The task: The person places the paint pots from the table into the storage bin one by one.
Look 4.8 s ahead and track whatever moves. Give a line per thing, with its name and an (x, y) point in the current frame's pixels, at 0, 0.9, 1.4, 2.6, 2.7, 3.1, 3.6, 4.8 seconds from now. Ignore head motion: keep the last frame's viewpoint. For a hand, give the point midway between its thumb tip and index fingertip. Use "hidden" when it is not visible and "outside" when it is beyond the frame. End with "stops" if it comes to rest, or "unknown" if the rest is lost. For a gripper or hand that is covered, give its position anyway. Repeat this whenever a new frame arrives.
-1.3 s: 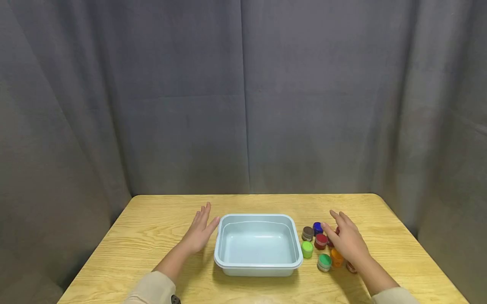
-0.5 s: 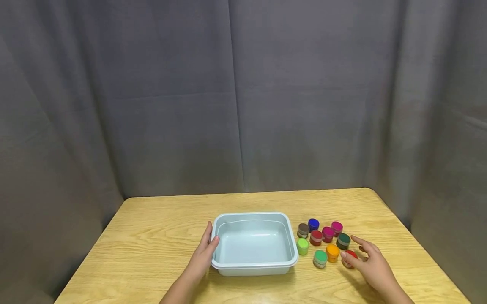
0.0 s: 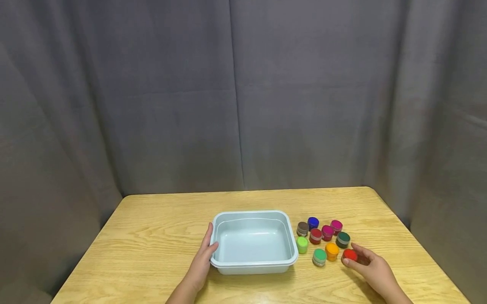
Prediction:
bright red paint pot: (349, 258) (345, 244) (303, 227) (239, 226) (237, 228) (234, 234) (233, 237) (233, 239)
right hand: (341, 244) (336, 233) (297, 220) (237, 221) (235, 223) (232, 230) (232, 232) (278, 210)

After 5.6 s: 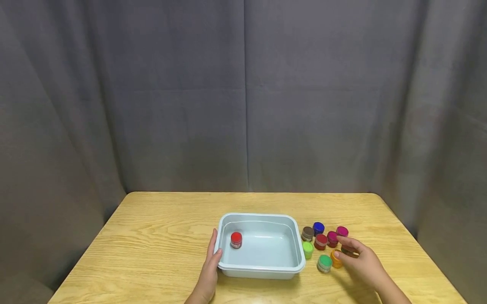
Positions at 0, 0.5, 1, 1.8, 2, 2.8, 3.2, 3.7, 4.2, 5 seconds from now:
orange paint pot: (336, 259) (337, 258) (338, 257) (335, 244) (330, 240) (291, 225) (269, 224) (255, 228) (250, 233) (248, 238)
right hand: (330, 239) (330, 247) (329, 248) (328, 235) (323, 231) (286, 218) (266, 218) (252, 223) (248, 229) (246, 233)

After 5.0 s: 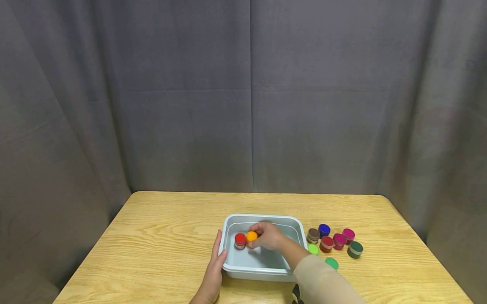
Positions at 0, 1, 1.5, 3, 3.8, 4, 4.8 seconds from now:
mint green paint pot: (332, 264) (332, 264) (332, 264) (330, 266) (331, 260) (331, 254) (309, 232)
right hand: (250, 234) (273, 220) (295, 222) (324, 255) (324, 250) (323, 245) (303, 223)

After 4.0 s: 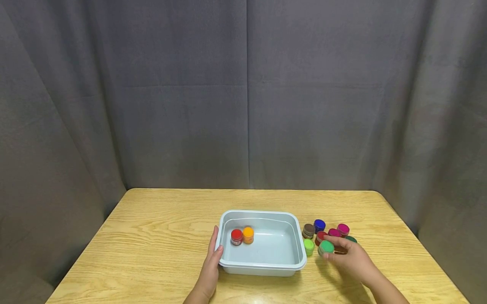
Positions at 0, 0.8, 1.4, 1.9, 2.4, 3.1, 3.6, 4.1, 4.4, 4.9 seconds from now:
mint green paint pot: (326, 249) (304, 227) (275, 220) (264, 220) (259, 228) (257, 235) stops
right hand: (318, 240) (299, 219) (271, 213) (261, 215) (256, 224) (255, 229) (255, 229) (256, 227) (257, 223) (267, 217)

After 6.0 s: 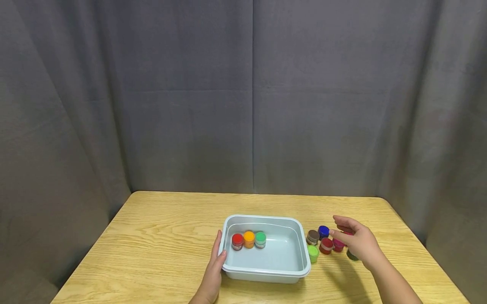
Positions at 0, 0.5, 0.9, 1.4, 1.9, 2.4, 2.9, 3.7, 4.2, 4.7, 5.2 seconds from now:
dark green paint pot: (352, 254) (352, 254) (352, 254) (356, 251) (356, 251) (354, 240) (332, 229) (288, 223) (275, 227) (273, 232) (272, 237)
right hand: (327, 220) (344, 229) (347, 236) (347, 241) (347, 240) (346, 230) (326, 222) (284, 218) (272, 222) (270, 227) (270, 232)

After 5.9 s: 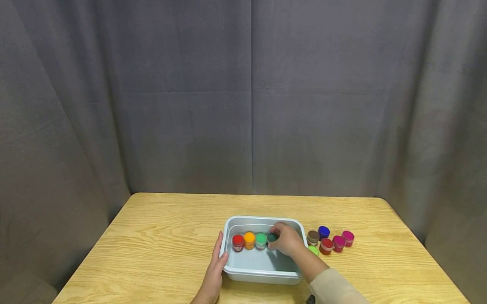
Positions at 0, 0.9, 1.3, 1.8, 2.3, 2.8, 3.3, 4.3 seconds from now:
magenta paint pot: (348, 238) (348, 238) (348, 238) (348, 238) (348, 238) (347, 237) (349, 239) (318, 217)
right hand: (270, 234) (283, 220) (305, 214) (331, 217) (341, 222) (341, 226) (342, 228) (313, 210)

